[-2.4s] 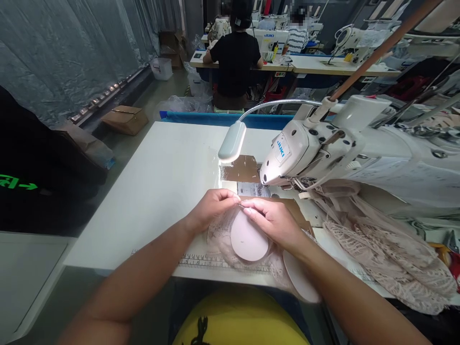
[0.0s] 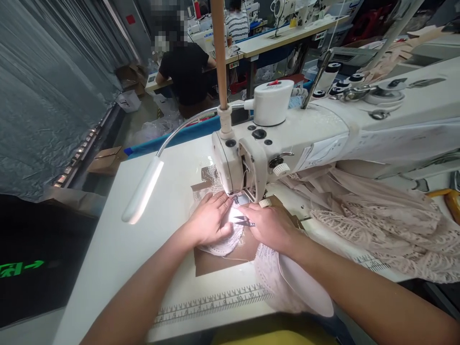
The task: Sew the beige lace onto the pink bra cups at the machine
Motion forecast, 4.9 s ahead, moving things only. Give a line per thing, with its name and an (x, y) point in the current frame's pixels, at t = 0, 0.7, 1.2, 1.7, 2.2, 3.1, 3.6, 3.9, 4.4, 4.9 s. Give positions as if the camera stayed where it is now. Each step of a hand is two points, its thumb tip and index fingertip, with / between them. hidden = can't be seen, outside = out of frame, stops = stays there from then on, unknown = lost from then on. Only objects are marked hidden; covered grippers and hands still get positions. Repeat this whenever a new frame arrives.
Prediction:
pink bra cup with beige lace: (224, 230) (224, 227) (223, 224) (217, 211) (201, 238) (136, 201) (122, 205) (126, 204) stops
pink bra cup with beige lace: (291, 280) (291, 280) (291, 280) (291, 280) (291, 280) (164, 185) (167, 177) stops
dark metal thread snips: (244, 221) (246, 224) (247, 226) (268, 212) (292, 235) (210, 250) (387, 203) (372, 193) (458, 325) hidden
pink bra cup with beige lace: hidden hidden hidden hidden hidden hidden hidden hidden (419, 247) outside
left hand: (231, 223)/(234, 203) (230, 222)/(238, 206) (228, 219)/(236, 206) (222, 212)/(229, 196) (190, 232)/(198, 221) (144, 216)/(138, 213) (168, 203)/(164, 190) (198, 230)/(199, 215) (329, 266)/(331, 254) outside/(179, 321)
right hand: (251, 219)/(238, 210) (249, 221)/(238, 214) (251, 223)/(238, 213) (259, 214)/(254, 209) (284, 242)/(291, 247) (224, 253)/(212, 255) (390, 203)/(375, 194) (381, 198)/(376, 196) (429, 324)/(424, 328) (358, 298)/(329, 280)

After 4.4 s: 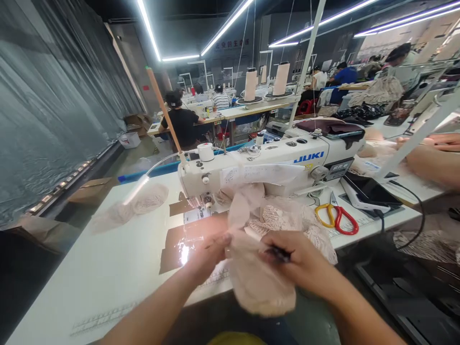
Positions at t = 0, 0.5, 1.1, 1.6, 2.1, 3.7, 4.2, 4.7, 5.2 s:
dark metal thread snips: (277, 253) hidden hidden hidden (238, 233) (249, 236) stops
pink bra cup with beige lace: (260, 278) (132, 333) (119, 344) outside (150, 262) hidden (195, 318) outside outside
pink bra cup with beige lace: (243, 207) (142, 258) (142, 253) (140, 253) (88, 272) stops
left hand: (231, 234)/(242, 235) (131, 255)/(140, 257) (142, 310)/(161, 264) (129, 323)/(152, 283) (134, 300)/(147, 255) (135, 301)/(134, 265) (168, 343)/outside outside/(188, 303) outside
right hand: (264, 252)/(269, 261) (252, 260)/(247, 259) (151, 288)/(157, 286) (155, 278)/(160, 283) (232, 241)/(230, 230) unknown

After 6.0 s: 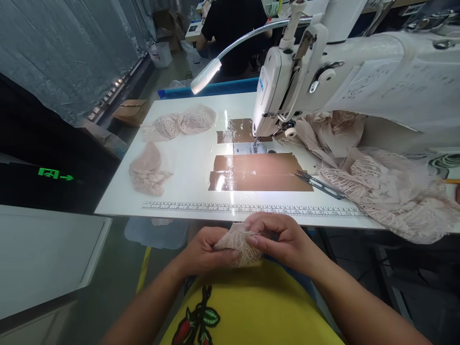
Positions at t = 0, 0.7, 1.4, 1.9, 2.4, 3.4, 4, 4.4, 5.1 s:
pink bra cup with beige lace: (240, 244) (242, 236) (247, 213) (249, 202) (244, 188) (238, 169) (235, 158) stops
left hand: (237, 255)/(229, 259) (238, 223)/(239, 232) (250, 193)/(246, 200) (255, 175)/(251, 183) unknown
right hand: (250, 239)/(256, 245) (248, 223)/(249, 222) (253, 189)/(256, 200) (257, 172)/(260, 182) (288, 154)/(285, 161) (270, 160)/(257, 161) (272, 157)/(258, 156) (268, 158)/(256, 157) (270, 162)/(255, 156)

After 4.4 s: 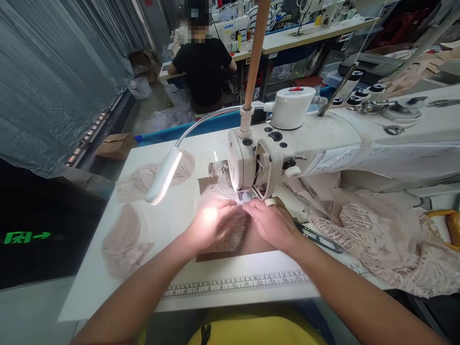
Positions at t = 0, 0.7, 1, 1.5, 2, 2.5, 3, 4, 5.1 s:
pink bra cup with beige lace: (224, 220) (222, 212) (223, 209) (199, 225) (181, 244) (184, 243) (137, 250) stops
pink bra cup with beige lace: (125, 243) (125, 243) (125, 243) (125, 243) (104, 274) (258, 332) (291, 275) outside outside
left hand: (237, 221)/(245, 217) (232, 209)/(239, 199) (230, 210)/(236, 196) (204, 224)/(206, 217) (84, 273)/(92, 275) (187, 263)/(185, 246) (175, 296)/(165, 254) outside/(215, 344) outside/(252, 340)
right hand: (254, 212)/(242, 209) (257, 214)/(241, 206) (254, 214)/(241, 207) (253, 214)/(242, 209) (242, 238)/(236, 217) (258, 309)/(234, 279) (259, 326)/(252, 303) outside outside/(247, 337)

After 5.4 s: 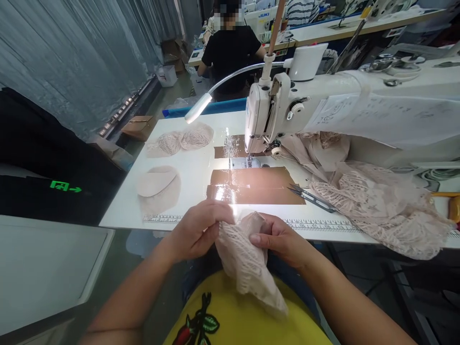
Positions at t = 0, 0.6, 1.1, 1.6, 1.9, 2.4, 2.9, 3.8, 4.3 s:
pink bra cup with beige lace: (248, 259) (254, 253) (237, 236) (232, 248) (228, 244) (227, 246) (238, 244) (228, 240) (231, 225)
left hand: (223, 227)/(236, 224) (236, 232)/(231, 244) (223, 205)/(208, 226) (234, 235)/(213, 244) (230, 247)/(204, 246) (233, 253)/(211, 249) (218, 239)/(221, 235) (230, 245)/(233, 211) (235, 221)/(238, 219)
right hand: (252, 238)/(240, 227) (254, 224)/(239, 201) (267, 243)/(254, 243) (243, 246)/(239, 230) (238, 246)/(244, 243) (237, 234)/(246, 238) (259, 214)/(270, 221) (235, 233)/(242, 238) (238, 208)/(245, 218)

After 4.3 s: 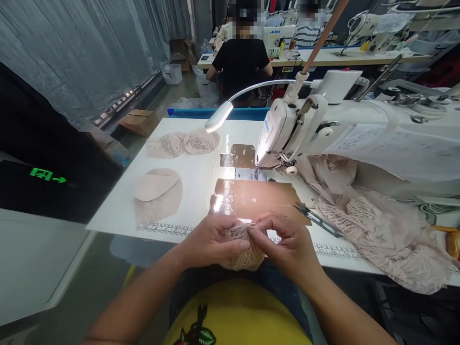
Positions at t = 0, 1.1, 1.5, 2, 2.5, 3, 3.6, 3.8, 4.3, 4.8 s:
pink bra cup with beige lace: (243, 247) (245, 212) (226, 174) (234, 184) (238, 180) (236, 179) (240, 179) (246, 215) (240, 222) (241, 214)
left hand: (249, 244)/(248, 240) (235, 184)/(231, 191) (238, 181)/(238, 188) (261, 190)/(256, 199) (255, 181)/(260, 180) (252, 181)/(258, 176) (245, 192)/(248, 184) (250, 211)/(259, 209) (255, 196)/(249, 195) (243, 178)/(246, 178)
right hand: (251, 228)/(258, 240) (270, 194)/(265, 197) (282, 188)/(274, 190) (266, 195)/(256, 194) (270, 189)/(258, 184) (271, 191)/(257, 184) (271, 190)/(258, 185) (273, 189)/(261, 186) (264, 199)/(255, 200) (268, 195)/(259, 198)

